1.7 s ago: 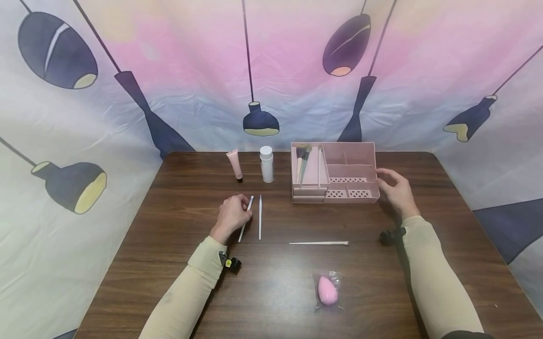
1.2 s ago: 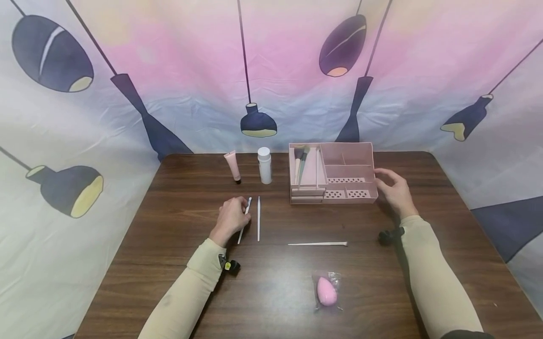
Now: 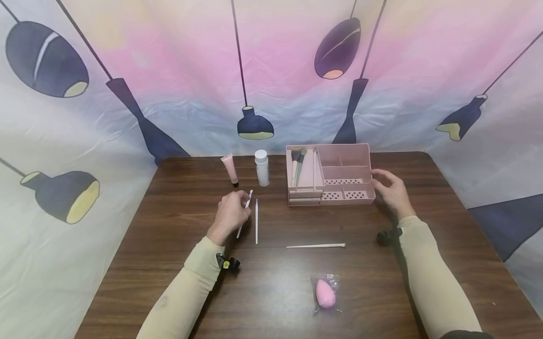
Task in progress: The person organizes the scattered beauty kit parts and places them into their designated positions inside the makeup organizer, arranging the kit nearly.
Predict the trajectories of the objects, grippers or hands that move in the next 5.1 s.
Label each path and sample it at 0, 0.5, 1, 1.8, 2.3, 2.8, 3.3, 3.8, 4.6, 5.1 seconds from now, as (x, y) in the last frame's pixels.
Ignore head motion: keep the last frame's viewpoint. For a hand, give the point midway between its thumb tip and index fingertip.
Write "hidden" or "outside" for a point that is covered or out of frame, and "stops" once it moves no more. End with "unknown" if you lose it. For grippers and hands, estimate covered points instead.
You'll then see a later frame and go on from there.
thin white makeup brush: (244, 214) (253, 202) (263, 188) (288, 173) (297, 169) (302, 169) (304, 166) (309, 168) stops
left hand: (241, 204) (250, 192) (260, 179) (285, 162) (293, 158) (298, 157) (300, 155) (299, 151) (286, 152) (275, 162)

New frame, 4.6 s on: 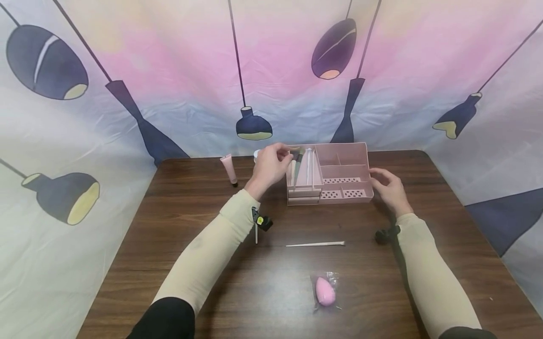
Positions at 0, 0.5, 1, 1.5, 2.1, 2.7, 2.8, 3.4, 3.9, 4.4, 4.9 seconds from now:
left hand: (285, 152) (274, 161) (265, 173) (261, 181) (257, 196) (254, 202) (255, 204) (256, 209) (258, 211) (252, 214) (252, 213)

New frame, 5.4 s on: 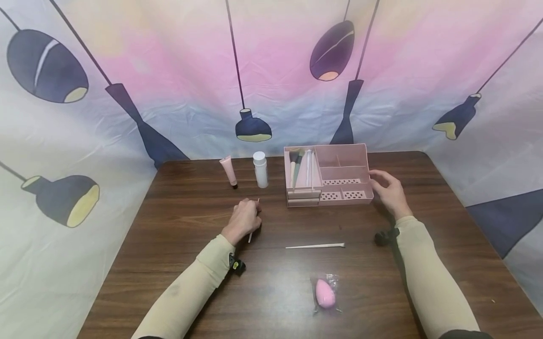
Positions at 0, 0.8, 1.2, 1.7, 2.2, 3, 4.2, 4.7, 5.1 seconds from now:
thin white makeup brush: (254, 221) (259, 210) (264, 199) (271, 191) (278, 183) (285, 174) (296, 166) (306, 168) (306, 168)
left hand: (251, 216) (257, 204) (262, 193) (269, 184) (275, 176) (285, 167) (294, 158) (298, 153) (298, 154)

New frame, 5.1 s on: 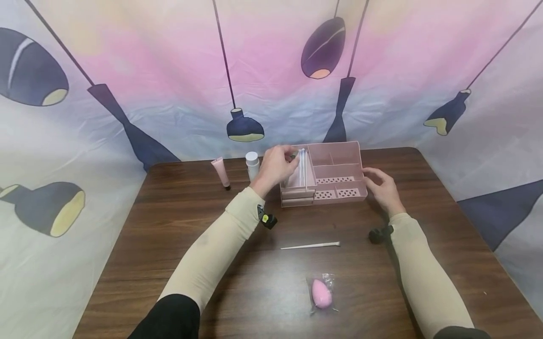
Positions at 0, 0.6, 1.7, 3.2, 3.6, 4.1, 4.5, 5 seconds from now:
left hand: (291, 154) (291, 161) (292, 192) (294, 228) (295, 233) stops

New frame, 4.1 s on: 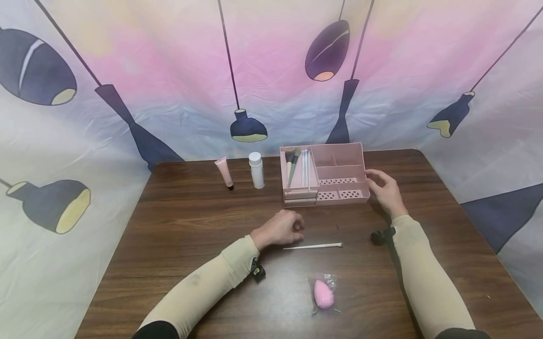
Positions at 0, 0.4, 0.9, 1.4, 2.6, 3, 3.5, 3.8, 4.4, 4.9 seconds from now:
long tapered white makeup brush: (312, 247) (312, 247) (312, 247) (312, 247) (312, 239) (316, 229) (322, 220) (328, 215) (338, 202) (341, 194)
left hand: (297, 234) (295, 235) (297, 236) (300, 240) (297, 243) (304, 232) (309, 223) (314, 217) (323, 204) (327, 196)

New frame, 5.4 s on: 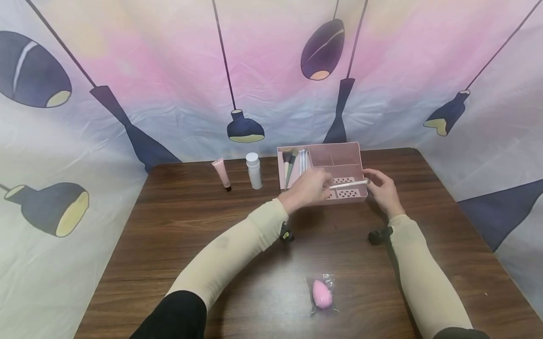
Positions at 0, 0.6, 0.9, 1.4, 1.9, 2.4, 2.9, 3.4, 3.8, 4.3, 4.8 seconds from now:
long tapered white makeup brush: (336, 186) (339, 183) (341, 181) (346, 177) (345, 175) (339, 172) (338, 168) (336, 180) stops
left hand: (323, 187) (326, 183) (329, 181) (333, 176) (333, 174) (327, 174) (326, 170) (323, 167) (328, 169) (330, 173) (333, 182)

